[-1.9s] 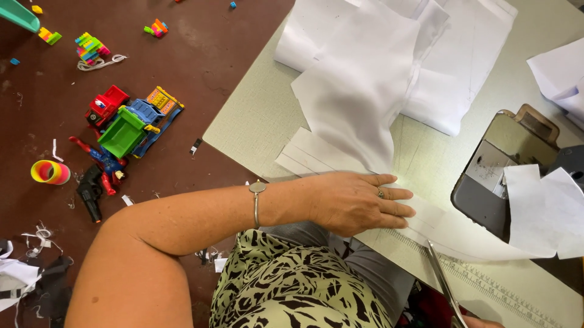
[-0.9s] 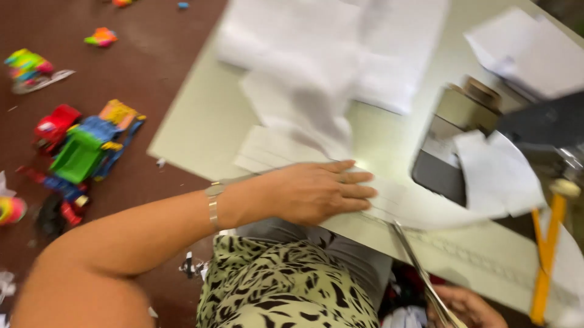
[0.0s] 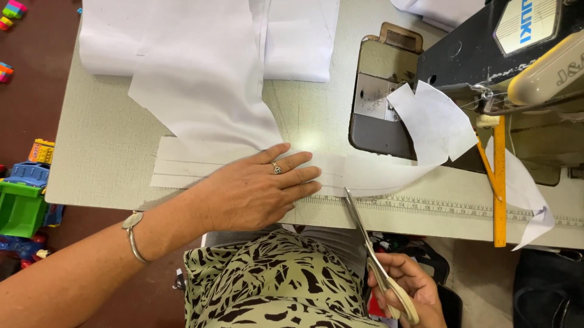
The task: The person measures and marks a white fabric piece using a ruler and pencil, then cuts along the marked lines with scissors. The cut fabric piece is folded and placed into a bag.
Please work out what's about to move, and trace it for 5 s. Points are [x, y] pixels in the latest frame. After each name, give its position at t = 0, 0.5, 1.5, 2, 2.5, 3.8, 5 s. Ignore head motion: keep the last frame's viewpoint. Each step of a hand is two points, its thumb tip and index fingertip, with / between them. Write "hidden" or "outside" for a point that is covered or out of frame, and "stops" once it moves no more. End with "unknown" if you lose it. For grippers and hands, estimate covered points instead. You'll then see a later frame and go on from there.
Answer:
narrow white fabric strip with pencil lines: [208, 164] [223, 170] [210, 227] [208, 227] [205, 229] [208, 226] [208, 215]
long irregular white fabric piece: [383, 176] [383, 174] [381, 160] [381, 159] [380, 161] [377, 165] [380, 180]
left hand: [296, 207]/[320, 185] [312, 212]/[336, 178] [297, 225]/[313, 193] [296, 224]/[310, 194] [294, 224]/[308, 195] [292, 226]/[307, 197] [284, 230]/[305, 202]
right hand: [385, 291]/[374, 258] [373, 291]/[366, 257] [373, 296]/[364, 260] [370, 292]/[362, 257] [371, 291]/[362, 257] [375, 296]/[367, 260] [393, 286]/[378, 250]

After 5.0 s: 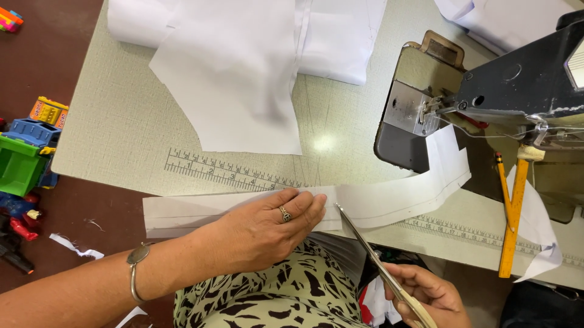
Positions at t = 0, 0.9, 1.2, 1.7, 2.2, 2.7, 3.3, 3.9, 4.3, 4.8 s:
cream-handled metal scissors: [380, 267] [366, 268] [358, 276] [359, 273] [374, 269] [386, 266] [385, 264] [384, 264] [389, 261] [395, 257]
narrow white fabric strip with pencil lines: [219, 208] [232, 234] [229, 227] [227, 163] [328, 145] [345, 137] [354, 147] [355, 148] [361, 144] [348, 138]
long irregular white fabric piece: [401, 197] [402, 207] [388, 197] [383, 264] [425, 262] [434, 261] [429, 256] [426, 256] [425, 249] [444, 254]
left hand: [298, 236]/[324, 210] [307, 307]/[310, 293] [289, 282]/[300, 249] [311, 217]/[316, 228] [374, 198]/[352, 230] [391, 212]/[391, 240] [391, 212]/[387, 237] [387, 219]/[382, 240] [391, 212]/[382, 238] [398, 205]/[391, 242]
right hand: [396, 305]/[384, 266] [389, 307]/[372, 270] [385, 313]/[366, 275] [377, 314]/[369, 270] [386, 314]/[382, 268] [403, 322]/[389, 263] [394, 316]/[387, 260] [386, 313]/[388, 260] [404, 317]/[390, 258] [406, 311]/[396, 257]

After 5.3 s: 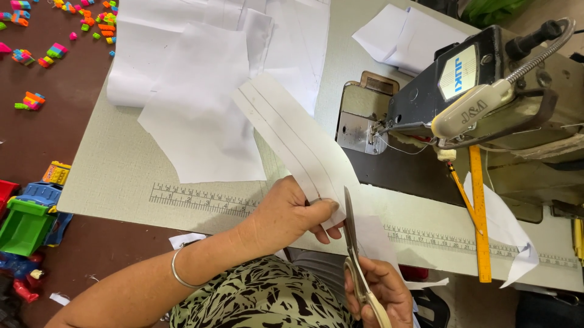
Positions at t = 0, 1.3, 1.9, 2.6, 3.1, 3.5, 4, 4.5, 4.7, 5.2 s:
cream-handled metal scissors: [355, 257] [352, 261] [353, 265] [353, 259] [354, 256] [355, 255] [351, 256] [355, 290] [363, 300] [348, 266]
narrow white fabric strip with pencil lines: [297, 150] [304, 155] [309, 154] [322, 161] [337, 178] [339, 174] [330, 141] [344, 220] [355, 231] [338, 202]
long irregular white fabric piece: [374, 239] [364, 238] [361, 237] [362, 227] [369, 225] [372, 221] [372, 214] [381, 220] [391, 227] [365, 231]
left hand: [334, 207]/[341, 229] [332, 210]/[335, 229] [335, 212]/[338, 228] [338, 196]/[307, 213] [346, 204]/[328, 217] [350, 202]/[329, 217] [344, 173]/[329, 192] [341, 184]/[336, 196] [336, 189]/[339, 198] [329, 172]/[321, 185]
right hand: [365, 304]/[357, 259] [361, 308]/[357, 261] [358, 308]/[360, 265] [354, 307]/[358, 262] [363, 302]/[359, 259] [353, 301]/[359, 257] [346, 290]/[355, 255] [345, 292]/[362, 256] [343, 289]/[361, 256] [341, 290]/[351, 252]

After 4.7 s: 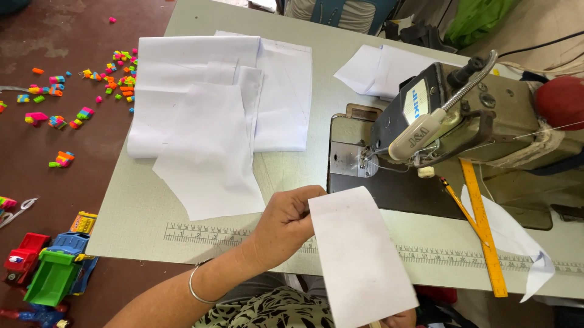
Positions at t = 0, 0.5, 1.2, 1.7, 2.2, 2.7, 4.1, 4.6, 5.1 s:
cream-handled metal scissors: [375, 323] [354, 288] [353, 269] [354, 268] [356, 266] [358, 268] [360, 259] [354, 248] [349, 237]
narrow white fabric strip with pencil lines: [349, 251] [327, 225] [314, 188] [320, 194] [327, 205] [335, 221] [339, 234] [316, 221] [318, 230]
long irregular white fabric piece: [381, 244] [354, 249] [348, 233] [353, 234] [358, 237] [362, 234] [361, 219] [336, 196] [332, 187]
left hand: [327, 213]/[331, 221] [317, 198]/[310, 211] [322, 195]/[323, 218] [330, 204]/[336, 220] [337, 212]/[340, 230] [332, 197]/[334, 218] [341, 213]/[338, 233] [312, 187]/[287, 212] [311, 183]/[299, 202]
right hand: [354, 314]/[369, 278] [349, 313]/[356, 274] [351, 311]/[357, 274] [352, 310]/[358, 271] [352, 311]/[360, 270] [359, 313]/[362, 273] [359, 306]/[360, 268] unknown

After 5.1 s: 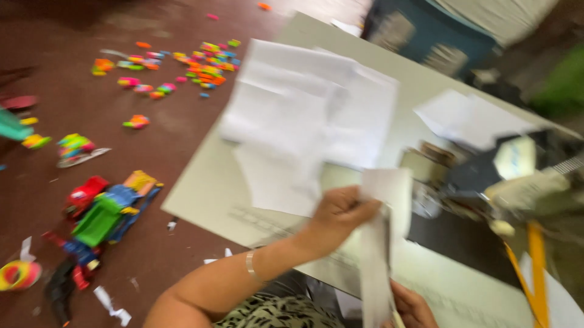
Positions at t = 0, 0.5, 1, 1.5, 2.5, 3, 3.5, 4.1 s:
cream-handled metal scissors: [389, 269] [392, 283] [394, 276] [394, 268] [403, 239] [395, 249] [396, 246] [395, 243]
narrow white fabric strip with pencil lines: [374, 251] [384, 257] [388, 255] [388, 250] [378, 237] [378, 244] [387, 253] [388, 250]
long irregular white fabric piece: [400, 214] [405, 233] [407, 231] [408, 228] [409, 208] [404, 210] stops
left hand: [379, 204]/[361, 218] [386, 209]/[365, 225] [391, 211]/[368, 225] [393, 211]/[365, 222] [389, 210]/[359, 216] [386, 205]/[381, 214] [389, 195]/[366, 210] [389, 193]/[367, 208]
right hand: [383, 326]/[390, 285] outside/[392, 287] [388, 321]/[394, 281] [384, 312]/[393, 274] [397, 272]/[405, 243] [389, 279]/[397, 244] [395, 283]/[397, 246] [392, 279]/[395, 244]

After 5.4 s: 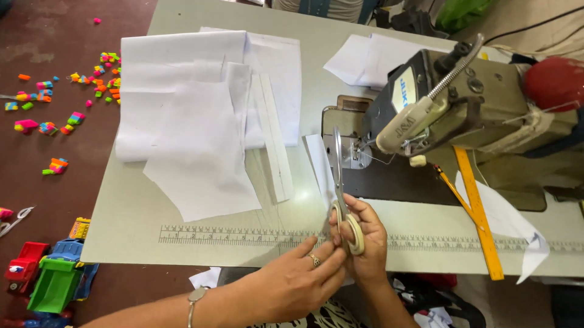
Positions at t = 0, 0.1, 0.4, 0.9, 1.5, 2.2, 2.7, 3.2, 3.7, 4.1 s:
cream-handled metal scissors: [340, 197] [341, 196] [340, 200] [413, 238] [433, 211] stops
long irregular white fabric piece: [323, 178] [323, 178] [325, 187] [339, 228] outside outside outside outside outside outside
left hand: [330, 281]/[345, 258] [329, 281]/[346, 260] [318, 290]/[350, 281] [338, 275]/[347, 264] [470, 291]/[483, 294] outside outside outside outside outside
right hand: [342, 225]/[343, 197] [343, 223]/[345, 195] [342, 219]/[344, 194] [413, 261]/[416, 238] outside/[446, 295] outside outside outside outside outside

